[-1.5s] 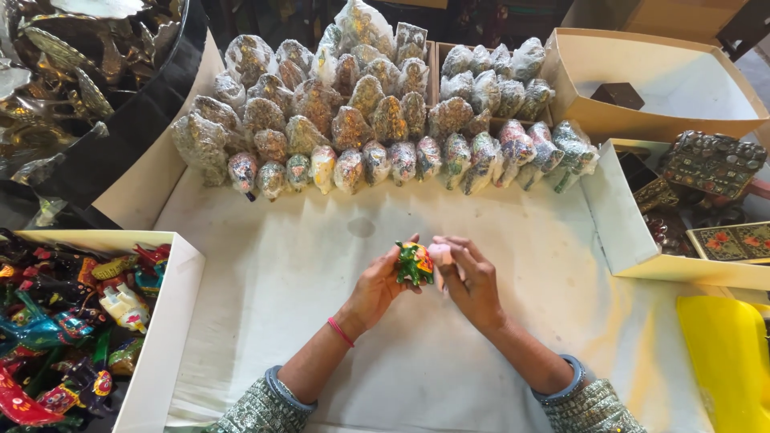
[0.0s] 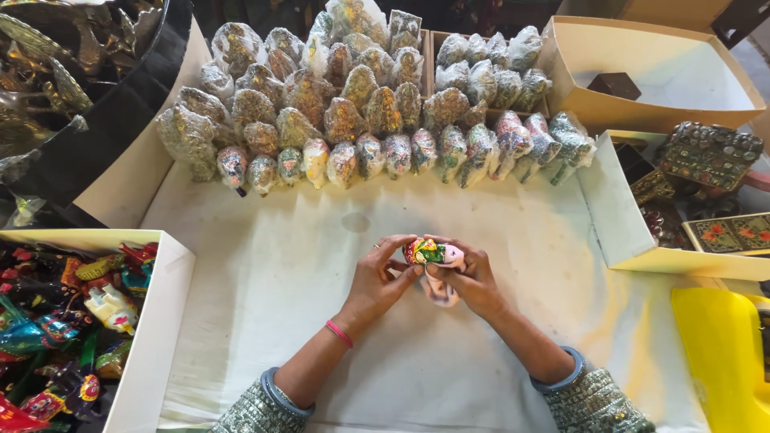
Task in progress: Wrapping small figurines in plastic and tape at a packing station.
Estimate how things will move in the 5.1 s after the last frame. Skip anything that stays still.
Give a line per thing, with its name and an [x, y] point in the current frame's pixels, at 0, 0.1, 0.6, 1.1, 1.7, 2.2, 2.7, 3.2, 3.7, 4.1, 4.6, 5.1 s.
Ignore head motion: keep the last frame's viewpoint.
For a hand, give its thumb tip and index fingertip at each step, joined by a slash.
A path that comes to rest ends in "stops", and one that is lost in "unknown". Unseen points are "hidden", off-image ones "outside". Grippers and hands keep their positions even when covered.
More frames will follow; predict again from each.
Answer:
green painted figurine: [423, 251] [422, 252] [413, 256] [404, 267] [394, 261] [411, 242] [407, 244] [404, 258] [413, 251] [401, 243] [401, 242] [392, 237]
small pink cloth: [444, 275] [443, 275] [458, 254] [428, 262] [419, 256] [435, 264] [456, 247] [420, 255] [437, 247] [457, 315] [450, 234] [413, 238]
left hand: [420, 266]/[416, 241] [420, 268]/[417, 236] [421, 271]/[407, 242] [415, 279]/[409, 253] [408, 269]/[403, 245] [403, 256]/[398, 226] [402, 254]/[396, 227] [405, 270]/[409, 246] [401, 261]/[405, 241] [387, 244]/[388, 233] [386, 245]/[386, 233] [392, 254]/[389, 233]
right hand: [430, 268]/[425, 241] [431, 269]/[424, 240] [455, 248]/[453, 232] [434, 261]/[425, 241] [421, 272]/[406, 247] [425, 262]/[428, 242] [459, 238]/[454, 225] [421, 251]/[420, 240] [434, 239]/[439, 232] [463, 329]/[459, 299] [455, 245]/[453, 222] [410, 250]/[411, 224]

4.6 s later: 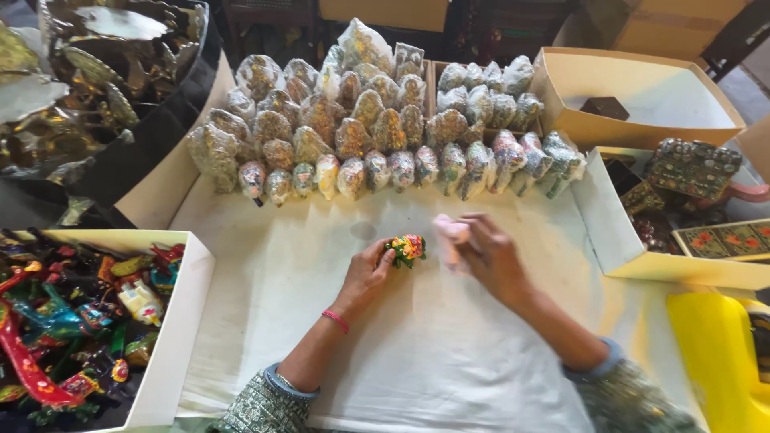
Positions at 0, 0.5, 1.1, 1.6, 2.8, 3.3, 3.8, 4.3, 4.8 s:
green painted figurine: [407, 249] [398, 243] [399, 256] [409, 242] [404, 252] [398, 246] [397, 242] [407, 276] [392, 266]
small pink cloth: [451, 237] [418, 244] [420, 248] [436, 243] [432, 249] [419, 259] [436, 238] [425, 262] [442, 243]
left hand: [393, 250]/[393, 240] [398, 258]/[396, 239] [411, 272]/[405, 243] [410, 261]/[413, 238] [411, 265]/[407, 233] [392, 249]/[392, 227] [385, 242]/[383, 217] [399, 249]/[414, 244] [384, 241]/[406, 244]
right hand: [456, 247]/[454, 226] [415, 255]/[416, 231] [413, 258]/[415, 230] [430, 237]/[428, 229] [425, 243]/[420, 236] [420, 265]/[412, 229] [427, 249]/[430, 209] [417, 257]/[417, 244] [433, 234]/[434, 220]

